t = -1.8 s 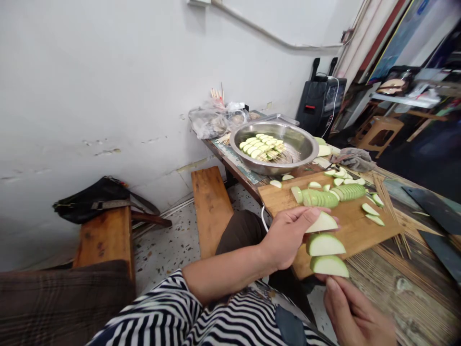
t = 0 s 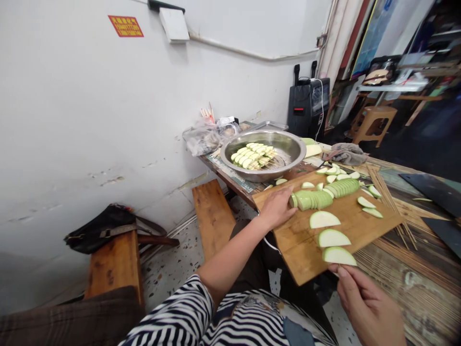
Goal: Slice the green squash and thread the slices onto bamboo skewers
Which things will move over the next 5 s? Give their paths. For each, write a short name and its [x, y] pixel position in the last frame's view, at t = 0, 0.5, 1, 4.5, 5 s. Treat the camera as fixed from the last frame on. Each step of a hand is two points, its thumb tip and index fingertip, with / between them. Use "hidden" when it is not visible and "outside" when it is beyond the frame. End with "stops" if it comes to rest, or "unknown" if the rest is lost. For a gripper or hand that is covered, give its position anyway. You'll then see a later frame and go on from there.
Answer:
bamboo skewer with squash slices: [329, 241] [315, 240] hidden hidden hidden
half-moon green squash slice: [319, 222] [304, 222] hidden hidden hidden
half-moon green squash slice: [292, 200] [280, 200] [290, 204] [282, 196] [282, 196]
left hand: [298, 209]/[296, 187] [285, 202]/[285, 187] [291, 207]/[295, 202] [276, 192]/[285, 191] [276, 192]/[285, 192]

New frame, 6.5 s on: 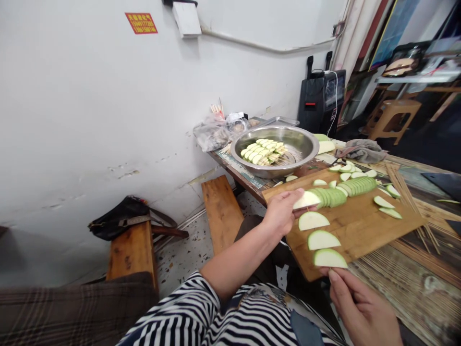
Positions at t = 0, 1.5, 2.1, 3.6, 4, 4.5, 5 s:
bamboo skewer with squash slices: [323, 241] [277, 140] [271, 142] hidden hidden hidden hidden
half-moon green squash slice: [313, 221] [271, 138] [267, 140] hidden hidden hidden hidden
half-moon green squash slice: [307, 200] [265, 136] [261, 137] hidden hidden hidden hidden
thin bamboo skewer: hidden hidden hidden [368, 205] [356, 200] [354, 201] [319, 200]
half-moon green squash slice: hidden hidden hidden [309, 201] [309, 201] [308, 200] [293, 186]
left hand: [303, 190]/[307, 194] [251, 197]/[256, 197] [254, 204]/[258, 205] [303, 209]/[299, 195] [320, 210]/[310, 191] [314, 210]/[314, 193] [287, 184]/[301, 185]
right hand: [328, 280]/[322, 271] [289, 144]/[293, 149] [279, 141]/[283, 145] [387, 206]/[382, 216] [365, 213]/[361, 214] [363, 215]/[361, 217] [346, 231]/[340, 233]

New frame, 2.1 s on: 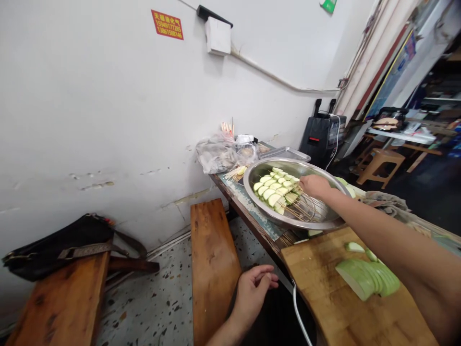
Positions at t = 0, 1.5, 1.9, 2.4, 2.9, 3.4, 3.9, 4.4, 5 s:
thin bamboo skewer: hidden [432, 302] [423, 296] [419, 295] [391, 304] [372, 317] [371, 325] [374, 325] [376, 336]
half-moon green squash slice: hidden [352, 281] [352, 281] [355, 283] [339, 262] [325, 253] [322, 252] [329, 255] [345, 273]
left hand: [274, 272]/[275, 269] [367, 315]/[351, 280] [372, 303]/[352, 265] [367, 305]/[361, 271] [330, 259]/[352, 264] [322, 250]/[327, 245] [315, 247]/[328, 248] [320, 248]/[331, 249] [338, 264]/[348, 265]
right hand: [301, 182]/[304, 185] outside/[457, 325] [445, 325]/[431, 320] [438, 325]/[433, 327] outside outside outside outside outside

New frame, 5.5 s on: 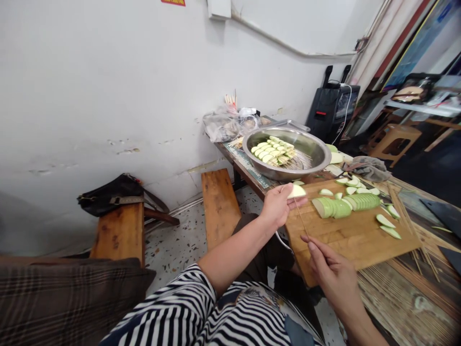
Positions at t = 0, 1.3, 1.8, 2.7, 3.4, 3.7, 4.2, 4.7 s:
thin bamboo skewer: [300, 220] [315, 221] [364, 232] [329, 239] [320, 240] [320, 239] [319, 236] [316, 231]
half-moon green squash slice: [296, 191] [320, 215] [366, 245] [331, 256] [324, 258] [324, 257] [324, 256] [321, 249]
half-moon green squash slice: [318, 208] [318, 208] [318, 208] [303, 193] [297, 192] [299, 195] stops
left hand: [292, 185]/[297, 188] [324, 208]/[325, 212] [336, 224]/[329, 198] [304, 189]/[313, 192] [296, 185]/[310, 188] [299, 187]/[310, 191] [306, 189]/[312, 193] [298, 182]/[312, 188]
right hand: [310, 247]/[301, 236] [317, 243]/[305, 241] [368, 255]/[352, 251] [337, 274]/[322, 269] [328, 278]/[317, 274] [328, 277]/[318, 274] [327, 273]/[316, 270] [324, 266]/[312, 260]

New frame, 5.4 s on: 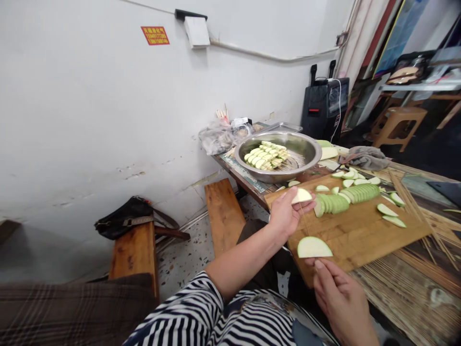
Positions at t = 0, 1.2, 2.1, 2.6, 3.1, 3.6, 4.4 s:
thin bamboo skewer: [310, 230] [362, 228] [316, 242] [317, 242] [317, 242] [317, 237] [317, 238]
half-moon green squash slice: [314, 248] [367, 246] [325, 264] [327, 265] [327, 264] [326, 258] [322, 259]
half-moon green squash slice: [302, 196] [361, 227] [315, 242] [317, 242] [317, 242] [317, 237] [316, 238]
half-moon green squash slice: [319, 206] [319, 206] [298, 198] [295, 197] [299, 200] [300, 197] [308, 201]
left hand: [297, 188]/[304, 190] [318, 211]/[313, 193] [295, 194]/[306, 192] [292, 193]/[301, 192] [297, 195]/[306, 194] [295, 187]/[307, 189] [306, 193]/[314, 194]
right hand: [313, 264]/[306, 261] [364, 262]/[353, 257] [331, 287]/[324, 287] [331, 287]/[325, 285] [331, 287]/[321, 282] [328, 280]/[318, 275] [323, 280]/[313, 276]

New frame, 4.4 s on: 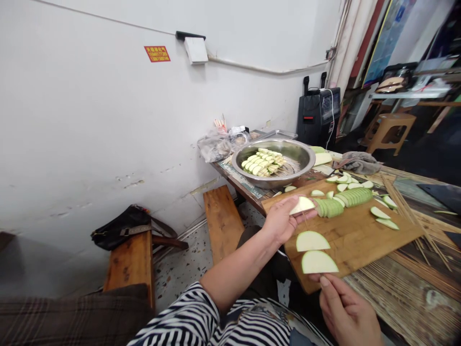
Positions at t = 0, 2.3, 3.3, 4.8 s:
thin bamboo skewer: [313, 241] [348, 238] [388, 252] [374, 250]
half-moon green squash slice: [318, 262] [360, 265] [398, 282] [385, 280]
half-moon green squash slice: [312, 241] [351, 243] [390, 258] [376, 256]
half-moon green squash slice: [303, 205] [343, 226] [382, 238] [368, 237]
half-moon green squash slice: [319, 208] [285, 210] [321, 214] [306, 213]
left hand: [299, 197]/[307, 198] [292, 205]/[294, 191] [332, 210]/[323, 198] [332, 188]/[328, 186]
right hand: [319, 283]/[310, 280] [360, 283]/[349, 277] [396, 298]/[384, 292] [397, 309]/[381, 299]

